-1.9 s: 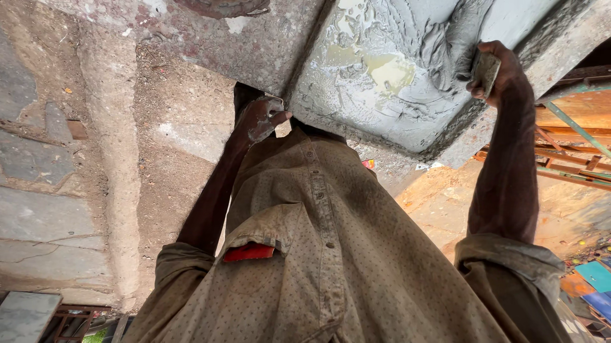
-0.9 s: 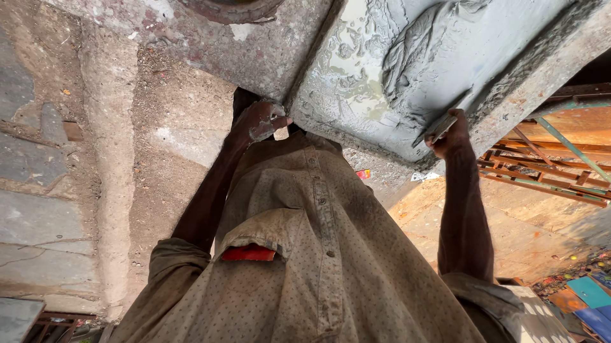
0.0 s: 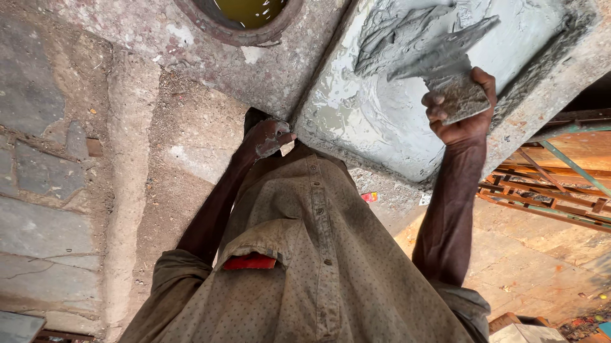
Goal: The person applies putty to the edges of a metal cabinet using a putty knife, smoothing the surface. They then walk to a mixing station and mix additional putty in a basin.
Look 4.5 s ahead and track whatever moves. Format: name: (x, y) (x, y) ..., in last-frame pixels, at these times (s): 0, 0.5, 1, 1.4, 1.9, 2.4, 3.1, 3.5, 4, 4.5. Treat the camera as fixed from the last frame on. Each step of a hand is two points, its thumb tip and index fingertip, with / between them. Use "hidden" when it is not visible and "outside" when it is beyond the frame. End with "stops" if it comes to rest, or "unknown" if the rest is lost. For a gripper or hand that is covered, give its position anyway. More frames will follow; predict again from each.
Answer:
wide metal putty knife: (451, 74) (509, 13) outside outside outside (412, 27) (394, 59) (363, 51) (376, 70) (438, 71)
left hand: (297, 138)/(275, 140) (298, 134)/(277, 136) (301, 132)/(281, 138) (301, 131)/(278, 136) (302, 129)/(285, 133) (303, 125)/(289, 129) (306, 118)/(289, 122) (304, 115)/(295, 118) (299, 116)/(278, 121) (289, 119)/(274, 125)
right hand: (476, 69)/(450, 68) (507, 27)/(514, 18) (482, 1)/(481, 1) outside outside (400, 44)/(407, 14) (399, 87)/(389, 54) (371, 68)/(355, 44) (397, 84)/(380, 79) (469, 94)/(439, 79)

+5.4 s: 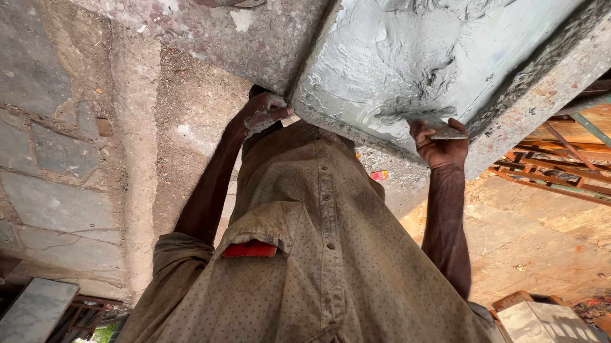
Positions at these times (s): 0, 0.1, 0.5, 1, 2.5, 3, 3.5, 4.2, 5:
wide metal putty knife: (434, 127) (440, 111) (487, 76) (538, 4) (407, 126) (464, 65) (475, 52) (429, 60) (447, 90)
left hand: (289, 113)/(284, 113) (287, 115)/(276, 118) (292, 115)/(276, 121) (297, 120)/(276, 124) (292, 110)/(285, 112) (286, 113)/(272, 114) (290, 112)/(277, 113) (292, 112)/(288, 112) (336, 48)/(340, 42)
right hand: (452, 118)/(429, 111) (461, 107)/(438, 99) (511, 73)/(485, 69) outside (428, 130)/(408, 117) (488, 60)/(466, 46) (471, 61)/(478, 42) (414, 86)/(442, 59) (420, 130)/(456, 91)

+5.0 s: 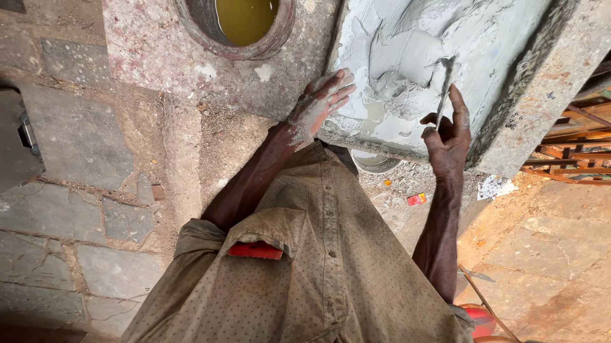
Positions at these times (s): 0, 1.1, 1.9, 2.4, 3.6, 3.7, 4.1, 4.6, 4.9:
wide metal putty knife: (445, 92) (422, 92) (458, 99) (412, 112) (416, 117) (417, 115) (414, 114) (408, 129) (420, 137)
left hand: (339, 80)/(343, 77) (369, 17)/(408, 0) (376, 11)/(435, 24) outside/(443, 35) outside outside outside outside (405, 2)/(462, 42)
right hand: (431, 132)/(454, 91) (407, 132)/(424, 87) (465, 132)/(458, 97) (439, 135)/(419, 108) (452, 135)/(416, 111) (444, 144)/(409, 123) (444, 149)/(409, 131) (439, 156)/(407, 141) (456, 153)/(425, 136)

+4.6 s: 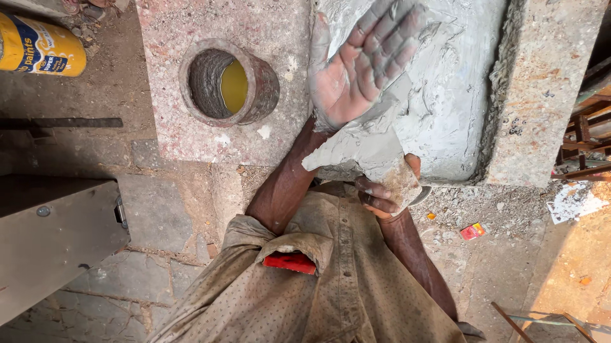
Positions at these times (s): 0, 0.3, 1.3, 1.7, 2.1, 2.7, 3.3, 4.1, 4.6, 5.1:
wide metal putty knife: (374, 151) (388, 156) (379, 119) (433, 114) (346, 127) (378, 137) (332, 183) (317, 215) (361, 192) (362, 153)
left hand: (317, 14)/outside (322, 55)/(381, 70) (298, 71)/(341, 50) (309, 76)/(349, 71) (324, 80)/(366, 76) (328, 69)/(387, 65) (322, 65)/(351, 42) (244, 103)/(302, 122) (292, 134)/(316, 117) (294, 118)/(322, 109)
right hand: (414, 170)/(374, 161) (429, 164)/(389, 153) (381, 159)/(385, 118) (466, 141)/(436, 119) (358, 162)/(369, 123) (387, 158)/(389, 124) (379, 181)/(331, 177) (367, 206)/(318, 201) (401, 209)/(360, 179) (377, 177)/(364, 138)

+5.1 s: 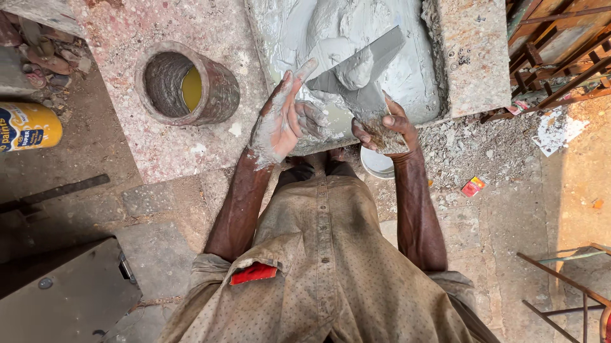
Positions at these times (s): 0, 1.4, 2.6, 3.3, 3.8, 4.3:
wide metal putty knife: (367, 93) (329, 113) (351, 42) (367, 107) (360, 124) (360, 124)
left hand: (289, 83)/(314, 73) (235, 76)/(268, 63) (234, 125)/(247, 109) (258, 123)/(278, 115) (295, 150)/(312, 153) (347, 174)/(359, 178)
right hand: (387, 120)/(361, 91) (352, 128)/(322, 112) (361, 46)/(353, 40) (360, 141)/(369, 124) (347, 248)/(357, 240) (352, 276)/(349, 271)

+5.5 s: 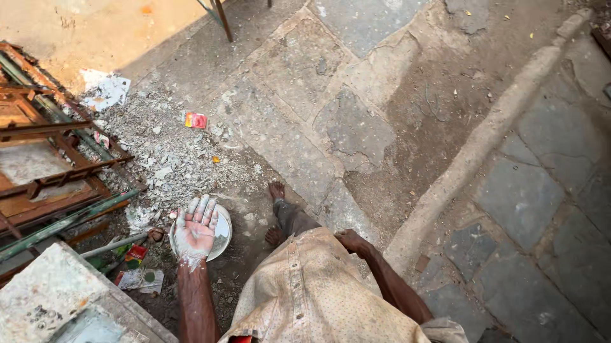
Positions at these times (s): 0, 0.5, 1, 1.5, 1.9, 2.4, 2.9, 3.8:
left hand: (181, 208)/(197, 197) (242, 177)/(253, 173) (353, 154)/(352, 156) (388, 182)/(379, 185) (495, 169)/(482, 172) (501, 192)/(486, 196) (566, 201)/(551, 204) outside
right hand: (331, 231)/(331, 240) (361, 240)/(358, 236) (415, 269)/(410, 265) (386, 307)/(380, 303) (474, 301)/(464, 300) (544, 319)/(535, 321) outside outside

